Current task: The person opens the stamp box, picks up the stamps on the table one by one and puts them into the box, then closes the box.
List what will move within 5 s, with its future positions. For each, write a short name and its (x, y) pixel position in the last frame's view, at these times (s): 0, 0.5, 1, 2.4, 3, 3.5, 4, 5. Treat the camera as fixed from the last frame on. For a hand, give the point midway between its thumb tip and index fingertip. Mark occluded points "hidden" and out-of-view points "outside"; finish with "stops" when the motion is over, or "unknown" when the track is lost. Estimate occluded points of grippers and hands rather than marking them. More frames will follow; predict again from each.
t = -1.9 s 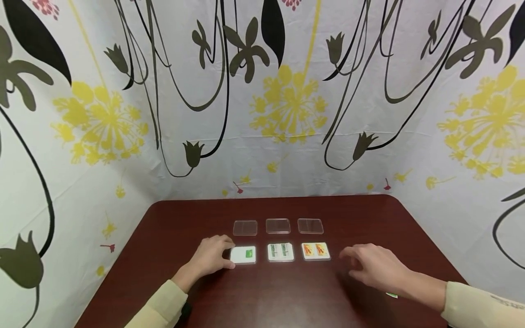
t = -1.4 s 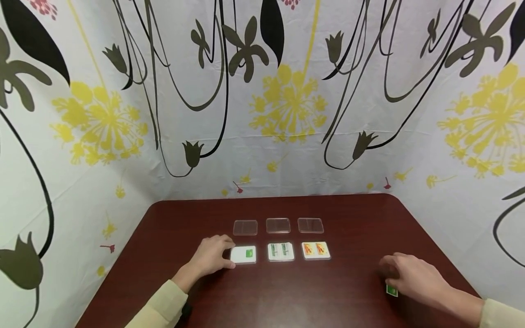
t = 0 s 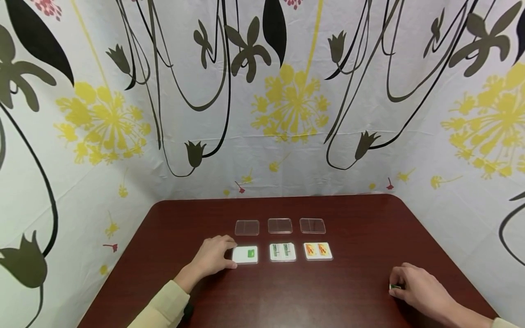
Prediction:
small green stamp: (395, 287) (394, 287) (393, 287) (384, 286) (372, 265) (346, 243) (321, 234) (267, 231)
right hand: (396, 291) (395, 290) (400, 292) (387, 285) (372, 263) (349, 243) (324, 235) (269, 229)

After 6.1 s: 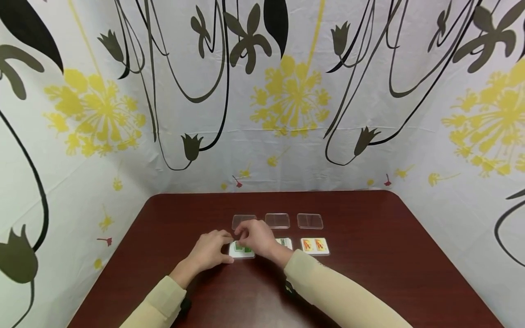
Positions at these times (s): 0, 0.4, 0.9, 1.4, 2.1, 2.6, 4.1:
left hand: (239, 251) (239, 251) (239, 250) (239, 250) (239, 251) (239, 247) (242, 222)
right hand: (242, 240) (241, 240) (240, 240) (240, 238) (240, 239) (244, 228) (256, 221)

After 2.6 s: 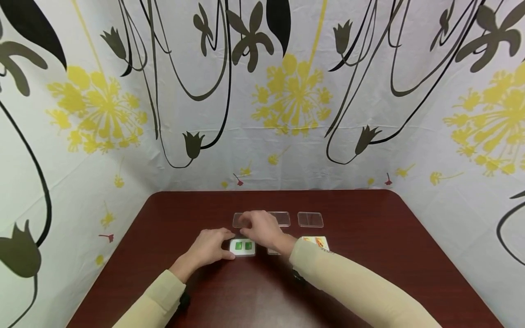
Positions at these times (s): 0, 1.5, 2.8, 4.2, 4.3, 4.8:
clear plastic lid: (240, 220) (246, 220) (244, 224) (242, 245) stops
left hand: (240, 245) (243, 220) (241, 225) (240, 246) stops
right hand: (245, 226) (257, 220) (257, 224) (257, 247) stops

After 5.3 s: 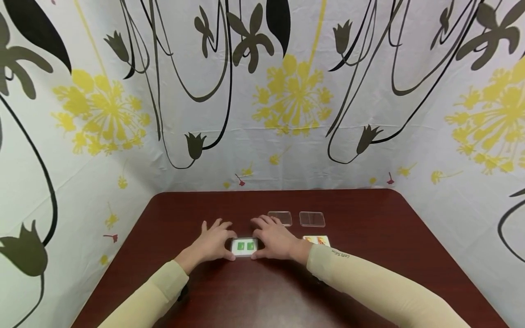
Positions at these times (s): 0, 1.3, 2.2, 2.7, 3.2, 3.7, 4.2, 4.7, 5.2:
left hand: (242, 248) (241, 249) (249, 229) (262, 216) (271, 213) (275, 217) (276, 218) stops
right hand: (258, 249) (257, 249) (264, 231) (278, 218) (288, 215) (292, 217) (292, 218) stops

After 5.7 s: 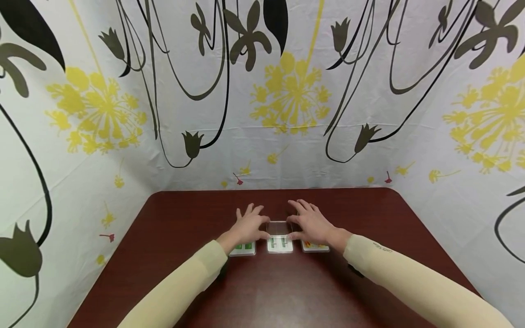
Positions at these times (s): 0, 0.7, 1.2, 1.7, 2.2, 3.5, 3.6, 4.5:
clear plastic lid: (278, 228) (279, 240) (279, 243) (280, 243) (279, 243) (291, 244) (291, 244) hidden
left hand: (275, 229) (275, 240) (276, 244) (276, 245) (276, 245) (304, 242) (306, 243) (310, 242)
right hand: (292, 229) (291, 241) (292, 244) (292, 245) (292, 245) (309, 219) stops

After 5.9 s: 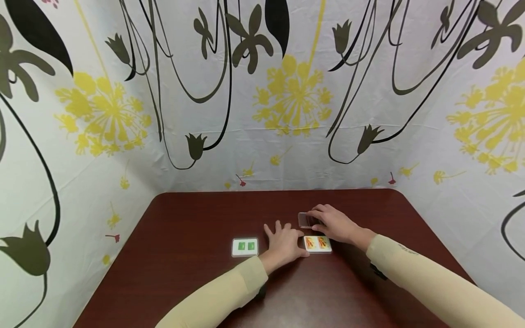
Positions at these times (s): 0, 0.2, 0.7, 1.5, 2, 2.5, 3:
clear plastic lid: (310, 220) (309, 220) (312, 229) (315, 241) stops
right hand: (314, 222) (314, 223) (318, 232) (320, 244) stops

